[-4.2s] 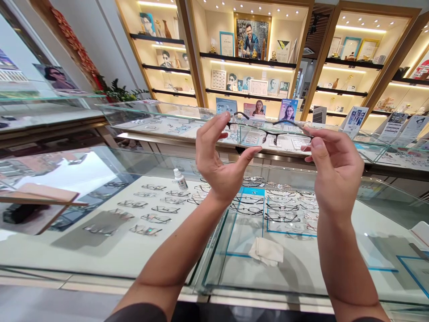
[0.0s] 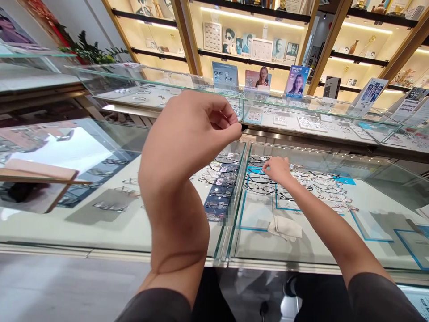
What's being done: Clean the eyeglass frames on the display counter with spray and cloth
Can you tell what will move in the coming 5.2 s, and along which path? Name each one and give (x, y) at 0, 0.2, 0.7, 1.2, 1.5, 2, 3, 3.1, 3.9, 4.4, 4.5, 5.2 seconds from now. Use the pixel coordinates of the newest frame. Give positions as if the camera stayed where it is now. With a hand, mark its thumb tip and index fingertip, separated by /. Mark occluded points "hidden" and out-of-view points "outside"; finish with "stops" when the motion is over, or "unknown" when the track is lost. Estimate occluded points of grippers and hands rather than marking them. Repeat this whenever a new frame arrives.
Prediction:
thin dark-framed eyeglasses: hidden hidden hidden (275, 153) (282, 155) (270, 163) (283, 172) (282, 172) (279, 171) (278, 173) (281, 174) (283, 166)
left hand: (236, 129)/(235, 134) (240, 126)/(238, 133) (243, 126)/(239, 132) (277, 140)/(273, 149) (272, 159)/(270, 166) (276, 166)/(273, 166) (278, 172)/(277, 174) (283, 174)/(277, 176) (278, 172)/(270, 169) (257, 159)/(258, 159) (258, 158)/(259, 159) (276, 174)/(277, 170)
right hand: (264, 168)/(263, 173) (264, 168)/(261, 172) (267, 163)/(264, 172) (276, 155)/(267, 156) (288, 162)/(279, 157) (277, 174)/(271, 164) (288, 169)/(288, 173) (286, 171)/(285, 174) (288, 169)/(287, 173) (286, 173)/(288, 177) (285, 172)/(287, 176) (291, 165)/(291, 168)

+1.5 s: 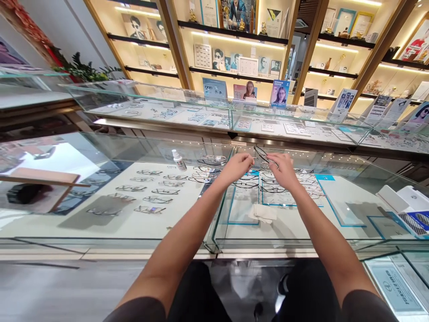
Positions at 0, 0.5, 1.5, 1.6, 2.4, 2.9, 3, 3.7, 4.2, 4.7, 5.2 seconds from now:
thin dark-framed eyeglasses: (264, 157) (253, 163) (264, 170) (263, 170) (262, 170) (261, 172) (262, 172) (264, 166) (275, 158) (287, 153) (286, 154)
left hand: (254, 160)/(253, 166) (257, 165)/(256, 166) (260, 171)/(261, 173) (264, 171)/(260, 175) (260, 170)/(254, 170) (242, 161)/(244, 161) (243, 160)/(244, 161) (260, 174)/(261, 170) (255, 168)/(255, 170) (203, 145)/(204, 144) (183, 161)/(167, 154)
right hand: (269, 162)/(262, 158) (259, 173)/(254, 165) (268, 167)/(268, 170) (266, 168)/(266, 172) (268, 167)/(268, 171) (266, 171)/(269, 175) (265, 170)/(268, 173) (269, 163)/(270, 166) (276, 158)/(276, 161) (289, 152)/(290, 154) (289, 155)/(288, 157)

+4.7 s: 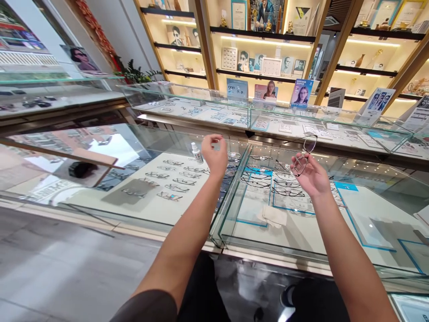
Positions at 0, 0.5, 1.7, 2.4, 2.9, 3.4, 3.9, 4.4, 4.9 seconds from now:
thin dark-framed eyeglasses: (305, 155) (303, 156) (282, 167) (277, 169) (280, 166) (285, 164) (286, 163) (285, 162) (292, 160)
small white spray bottle: (197, 153) (198, 154) (258, 164) (261, 169) (264, 174) (203, 143) (192, 154) (193, 155) (196, 157)
left hand: (221, 141)/(222, 140) (203, 155)/(190, 147) (247, 141)/(260, 169) (268, 162)/(261, 175) (274, 170)/(261, 178) (208, 143)/(205, 142) (198, 156)/(194, 150) unknown
right hand: (307, 153)/(308, 157) (308, 156)/(306, 159) (278, 168)/(279, 171) (275, 169)/(276, 173) (280, 165)/(280, 170) (283, 162)/(284, 167) (284, 162)/(284, 167) (282, 163)/(285, 168) (290, 159)/(291, 162)

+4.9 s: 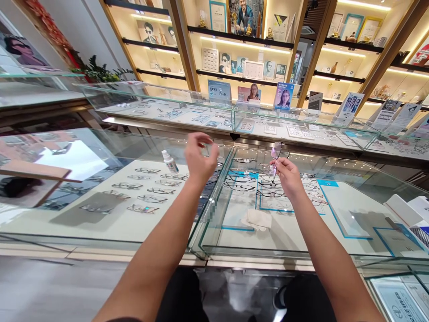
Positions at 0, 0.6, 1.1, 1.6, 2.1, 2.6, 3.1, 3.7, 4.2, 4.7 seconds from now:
thin dark-framed eyeglasses: (275, 161) (280, 158) (279, 159) (271, 165) (268, 166) (269, 164) (271, 163) (267, 163) stops
beige cleaning cloth: (257, 219) (261, 220) (257, 193) (255, 177) (261, 178) (264, 180) (264, 179) (260, 179) stops
left hand: (216, 148)/(209, 142) (263, 228)/(259, 222) (259, 179)/(256, 184) (259, 169)/(254, 170) (265, 175)/(258, 170) (270, 181)/(273, 181) (268, 180)/(271, 182) (267, 183)/(269, 177) (269, 182)/(264, 185) (268, 180)/(264, 182)
right hand: (273, 160)/(274, 163) (278, 158)/(279, 161) (277, 158)/(279, 161) (268, 163)/(269, 167) (266, 165)/(267, 168) (268, 164)/(269, 168) (269, 164)/(270, 168) (265, 166)/(266, 170) (267, 166)/(267, 170) (265, 167)/(264, 172)

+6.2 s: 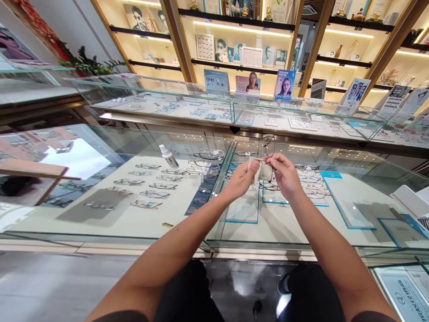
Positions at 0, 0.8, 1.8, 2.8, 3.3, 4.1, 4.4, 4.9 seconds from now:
thin dark-framed eyeglasses: (268, 158) (258, 167) (272, 154) (264, 167) (263, 165) (259, 102) (264, 102) (268, 102)
beige cleaning cloth: (258, 170) (251, 163) (249, 167) (265, 218) stops
left hand: (259, 159)/(256, 173) (258, 161)/(255, 164) (256, 154)/(254, 163) (266, 172)/(258, 151) (265, 170)/(256, 152) (249, 111)/(222, 85) (246, 111)/(227, 88) (247, 110)/(235, 87)
right hand: (268, 158)/(270, 163) (257, 168)/(259, 174) (275, 155)/(276, 158) (270, 168)/(273, 172) (268, 166)/(272, 172) (279, 119)/(289, 103) (287, 118)/(296, 101) (291, 114)/(298, 98)

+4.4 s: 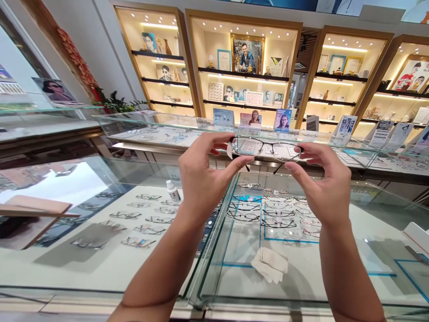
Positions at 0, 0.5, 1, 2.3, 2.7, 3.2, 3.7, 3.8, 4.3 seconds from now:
left hand: (251, 154)/(235, 137) (252, 154)/(242, 136) (256, 154)/(248, 135) (256, 153)/(244, 133) (251, 150)/(244, 132) (247, 148)/(241, 131) (253, 151)/(240, 130) (254, 152)/(241, 130) (247, 150)/(237, 129)
right hand: (288, 160)/(294, 146) (291, 156)/(296, 141) (292, 156)/(297, 142) (292, 155)/(297, 137) (293, 154)/(299, 136) (291, 155)/(297, 136) (292, 154)/(296, 137) (292, 154)/(296, 137) (291, 155)/(294, 139)

